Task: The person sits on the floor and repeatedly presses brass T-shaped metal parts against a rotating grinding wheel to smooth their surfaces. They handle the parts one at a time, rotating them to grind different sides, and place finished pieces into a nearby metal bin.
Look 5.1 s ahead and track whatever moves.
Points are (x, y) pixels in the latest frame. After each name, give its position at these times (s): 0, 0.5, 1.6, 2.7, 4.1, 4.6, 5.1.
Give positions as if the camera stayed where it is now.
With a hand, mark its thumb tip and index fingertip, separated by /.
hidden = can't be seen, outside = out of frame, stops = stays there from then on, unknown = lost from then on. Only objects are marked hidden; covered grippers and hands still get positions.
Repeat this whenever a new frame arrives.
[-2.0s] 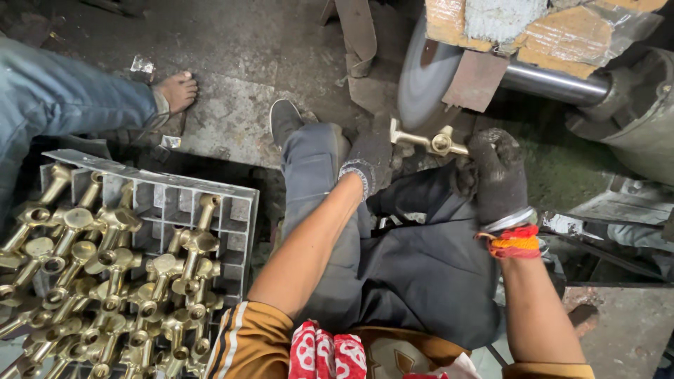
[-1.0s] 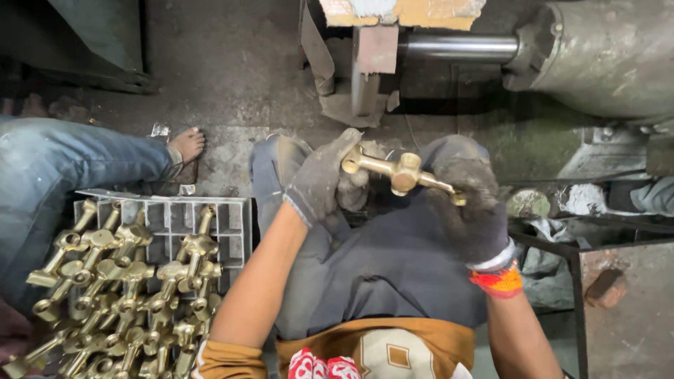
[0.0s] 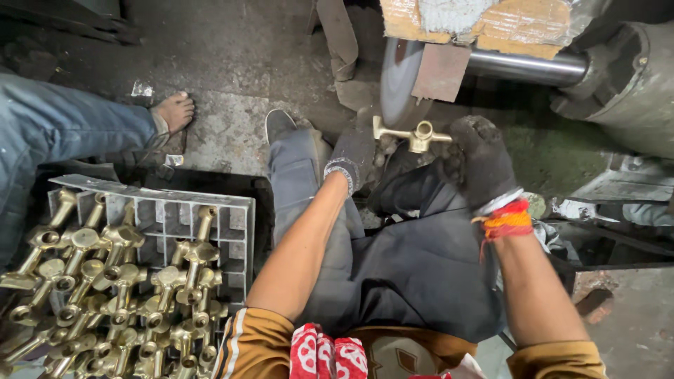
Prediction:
brass faucet body: (421, 136) (424, 137) (446, 151) (433, 197) (415, 130) (428, 132) (427, 163)
reddish-brown polishing compound block: (595, 306) (595, 306) (595, 306) (595, 306) (414, 151) (549, 170) (591, 300)
left hand: (368, 113)/(386, 136) (361, 101)/(381, 130) (388, 130)/(399, 158) (409, 178)/(416, 184) (365, 124)/(365, 111) (379, 105)/(392, 127) (385, 127)/(397, 149)
right hand: (456, 135)/(451, 133) (461, 141)/(463, 135) (486, 167)/(479, 163) (583, 255)/(599, 249) (391, 164)/(409, 141) (513, 161)/(552, 150) (584, 303)/(599, 306)

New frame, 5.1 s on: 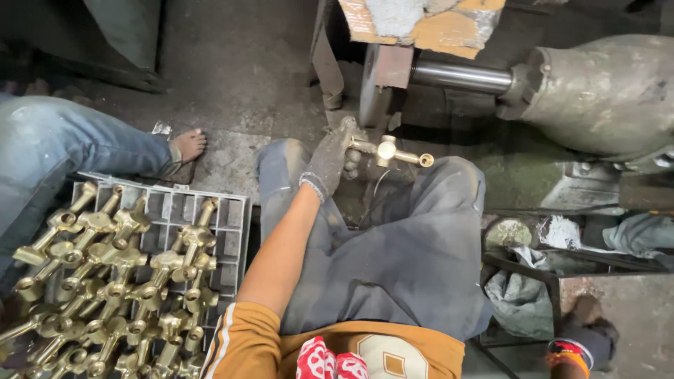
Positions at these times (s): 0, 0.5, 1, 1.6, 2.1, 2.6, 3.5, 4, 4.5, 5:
brass faucet body: (386, 152) (432, 183) (382, 132) (388, 135) (383, 133) (383, 132) (385, 137) (380, 138) (404, 258) (422, 298)
left hand: (349, 122)/(361, 142) (384, 143)/(402, 155) (336, 115)/(354, 132) (340, 117)/(354, 134) (331, 108)/(343, 130) (334, 112)/(357, 138) (340, 120)/(353, 136) (335, 120)/(352, 140) (397, 189)/(398, 151) (424, 229)/(426, 187)
right hand: (578, 314)/(594, 317) (459, 214)/(470, 191) (403, 136)/(409, 128) (411, 127)/(414, 121) (406, 124)/(406, 123) (408, 117)/(408, 122) (411, 147)/(403, 124) (402, 140)/(403, 133) (384, 311)/(405, 301) (396, 359)/(415, 343)

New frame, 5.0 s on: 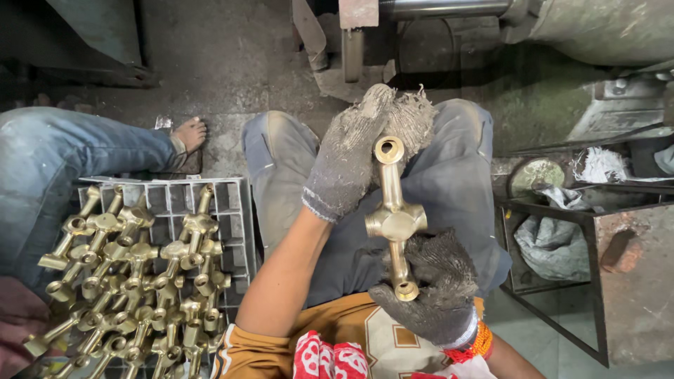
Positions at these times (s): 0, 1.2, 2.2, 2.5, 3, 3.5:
brass faucet body: (396, 222) (354, 69) (352, 65) (357, 72) (364, 74) (352, 68)
left hand: (396, 152)/(389, 103) (306, 60)/(324, 84) (304, 59)/(323, 84) (307, 69)/(327, 88) (316, 83)/(318, 82) (297, 52)/(318, 82)
right hand: (374, 288)/(391, 268) (385, 68)/(384, 65) (381, 36)/(364, 48) (388, 44)/(380, 60) (390, 70)/(387, 63) (386, 78)/(388, 57)

